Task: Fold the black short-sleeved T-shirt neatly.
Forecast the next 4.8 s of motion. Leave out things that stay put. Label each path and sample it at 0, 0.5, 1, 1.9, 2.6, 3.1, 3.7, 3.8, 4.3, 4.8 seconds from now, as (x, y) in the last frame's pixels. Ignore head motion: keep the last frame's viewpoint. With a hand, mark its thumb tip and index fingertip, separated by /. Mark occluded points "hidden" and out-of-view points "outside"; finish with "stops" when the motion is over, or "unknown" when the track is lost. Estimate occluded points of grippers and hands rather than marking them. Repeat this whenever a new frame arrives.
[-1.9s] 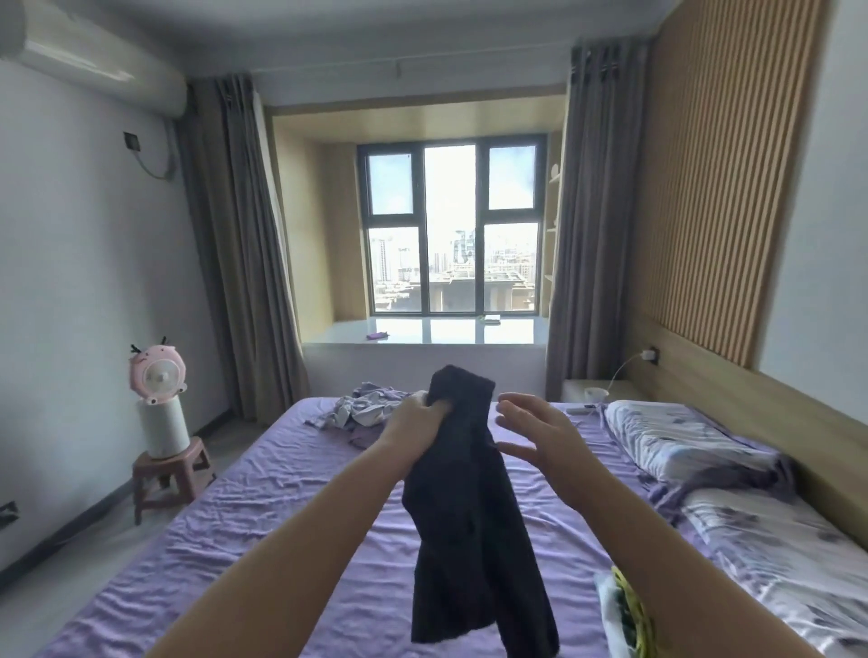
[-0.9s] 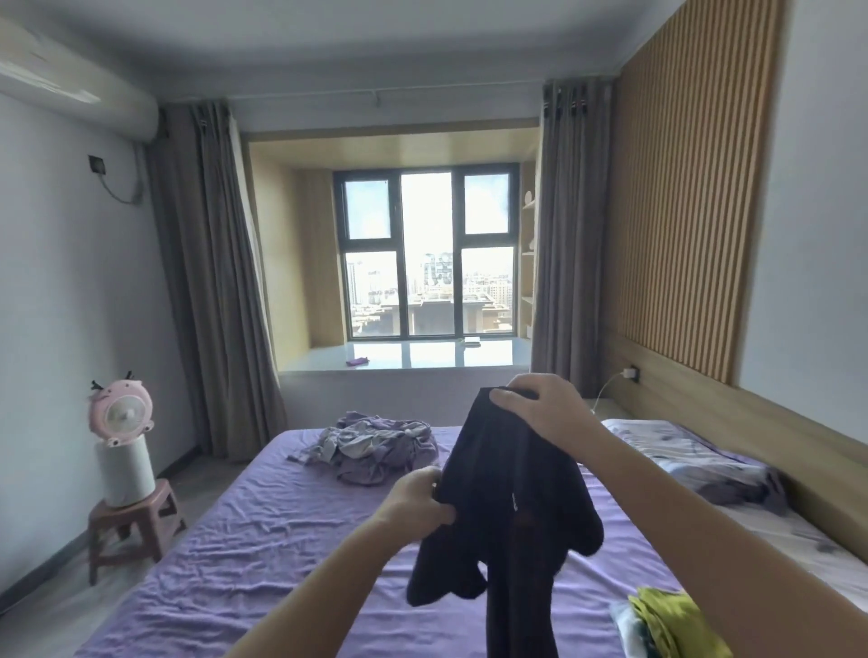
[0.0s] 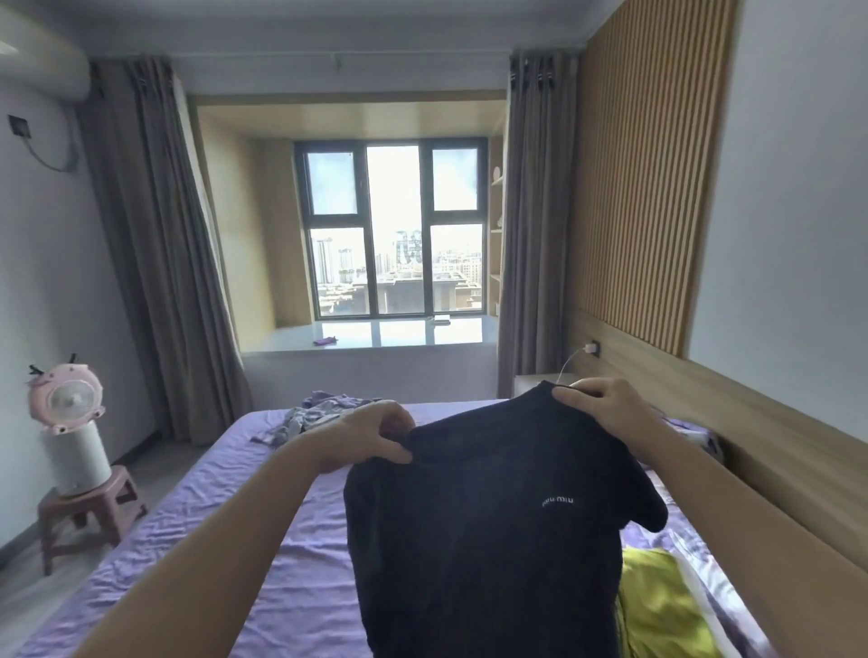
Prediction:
black short-sleeved T-shirt: (495, 543) (454, 547) (391, 645) outside outside outside outside outside stops
left hand: (410, 457)/(416, 434) (371, 429)/(367, 425) (310, 479)/(256, 510) outside (284, 639)/(273, 648) (316, 614)/(318, 597) outside outside outside/(311, 655) outside
right hand: (552, 391)/(549, 401) (520, 422)/(513, 427) (495, 464)/(513, 481) outside (409, 627)/(412, 629) (400, 610)/(404, 592) outside/(395, 649) (421, 652)/(424, 625) (443, 625)/(448, 625) outside/(464, 624)

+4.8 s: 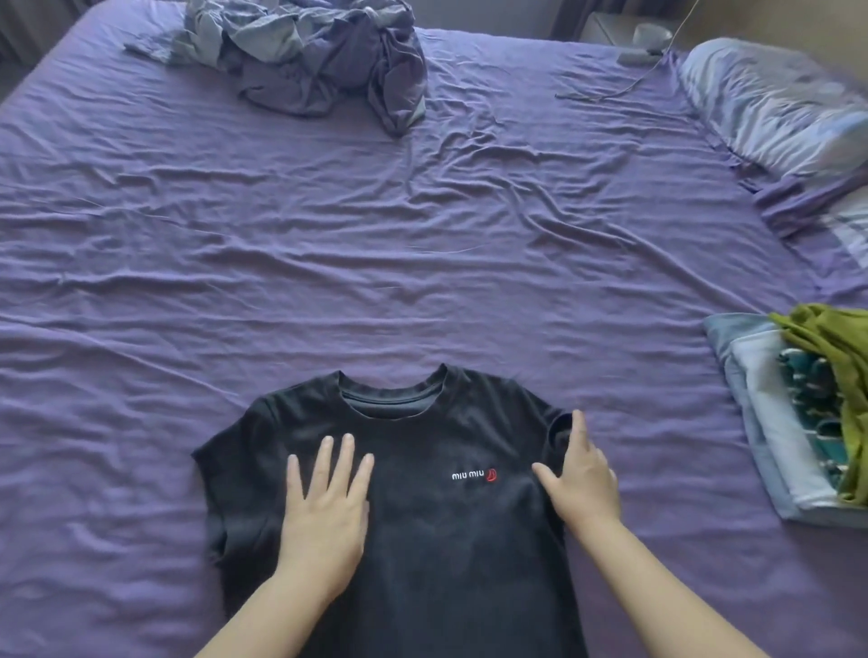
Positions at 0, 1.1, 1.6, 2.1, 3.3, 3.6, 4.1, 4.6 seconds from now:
black short-sleeved T-shirt: (407, 549) (419, 594) (393, 579) (358, 594) (405, 556) (405, 551) (401, 574) (408, 591)
left hand: (357, 521)/(353, 482) (244, 539)/(186, 499) (231, 520)/(187, 514) (226, 524)/(213, 507) (541, 534)/(528, 474) (588, 522)/(553, 480) (492, 506)/(489, 500) (500, 585)/(487, 519)
right hand: (535, 460)/(580, 410) outside/(323, 613) (234, 490)/(226, 444) (223, 429)/(205, 437) (552, 479)/(575, 434) (561, 441)/(568, 413) (519, 418)/(502, 406) (489, 486)/(486, 439)

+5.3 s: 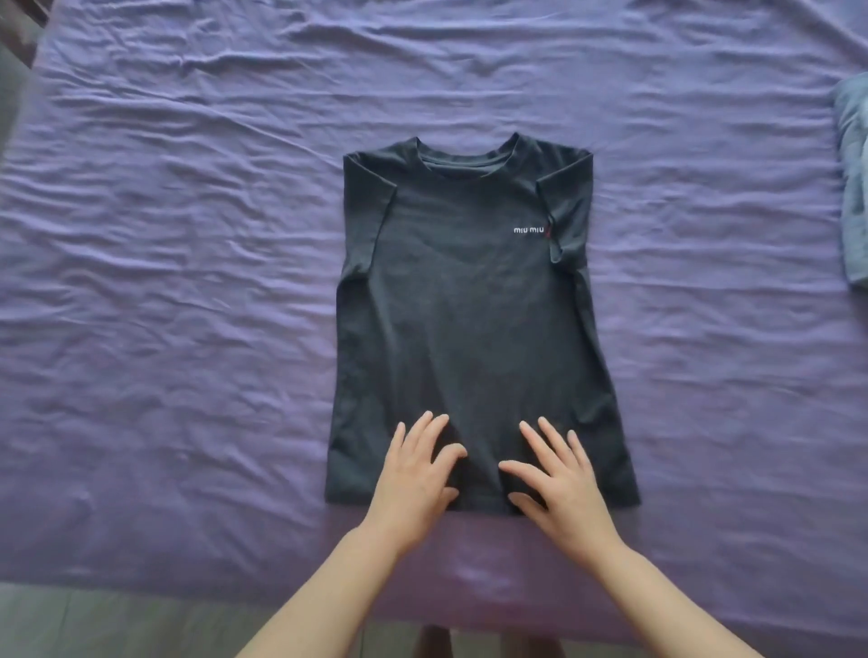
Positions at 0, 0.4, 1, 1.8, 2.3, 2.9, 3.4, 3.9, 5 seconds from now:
black short-sleeved T-shirt: (472, 326) (471, 326) (469, 299) (467, 265) (468, 237) (470, 227) (474, 227) (474, 241) (435, 205)
left hand: (457, 484)/(462, 444) (441, 495)/(439, 464) (445, 361)/(443, 364) (414, 298)/(406, 289) (414, 185)/(411, 186) (427, 191)/(425, 166) (361, 181)/(376, 149) (480, 216)/(472, 181) (509, 242)/(509, 225)
right hand: (519, 509)/(507, 471) (514, 510)/(512, 492) (503, 409)/(506, 391) (527, 361)/(514, 339) (537, 194)/(537, 182) (507, 194)/(524, 150) (584, 146)/(583, 131) (537, 182)/(545, 146) (522, 104)/(526, 86)

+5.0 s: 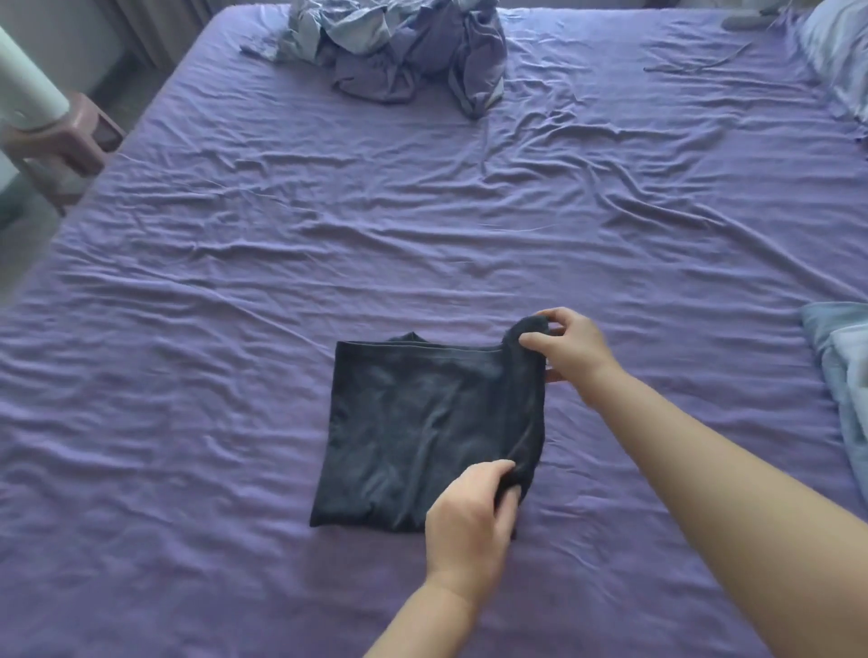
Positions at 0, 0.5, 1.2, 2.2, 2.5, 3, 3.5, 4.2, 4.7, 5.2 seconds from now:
black short-sleeved T-shirt: (434, 434) (388, 443) (399, 434) outside outside outside outside outside outside outside
stack of folded green, white and blue clothes: (845, 373) (845, 373) (845, 373) (845, 373) (845, 373) (845, 373) (740, 434) (734, 431) (767, 477) outside
left hand: (514, 487)/(513, 465) (336, 505)/(333, 488) (372, 405)/(361, 418) outside outside outside outside outside/(841, 388) outside outside
right hand: (523, 338)/(525, 322) (350, 355)/(353, 333) (438, 408)/(440, 406) outside outside outside outside outside outside outside

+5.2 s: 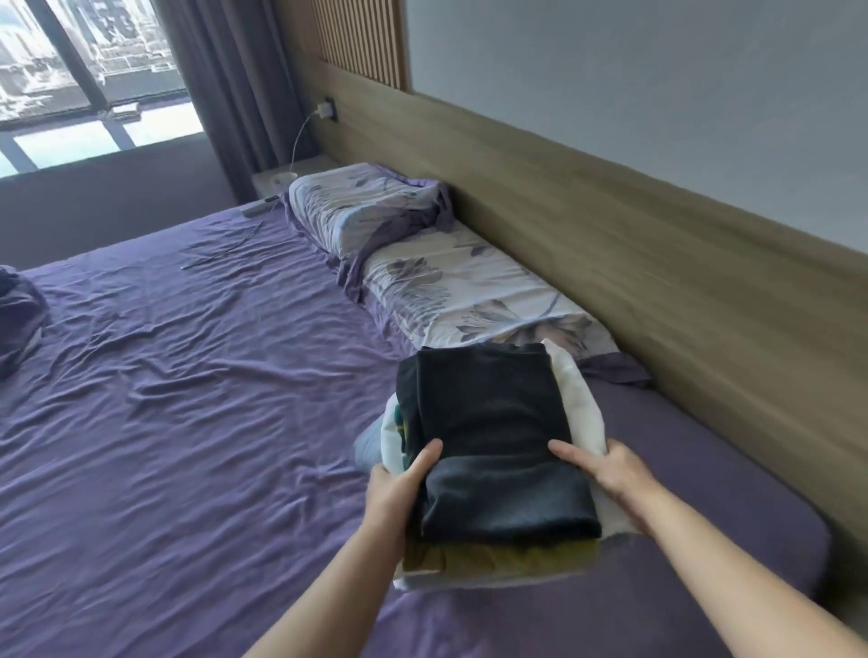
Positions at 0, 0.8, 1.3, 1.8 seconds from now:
black short-sleeved T-shirt: (495, 441) (721, 441) (595, 532) (602, 538)
stack of folded green, white and blue clothes: (502, 482) (752, 480) (609, 552) (613, 555)
left hand: (442, 441)/(418, 458) (668, 432)/(627, 448) (556, 545)/(532, 548) (562, 554)/(523, 574)
right hand: (546, 445)/(570, 450) (798, 444)/(805, 442) (642, 525)/(661, 516) (649, 523)/(681, 489)

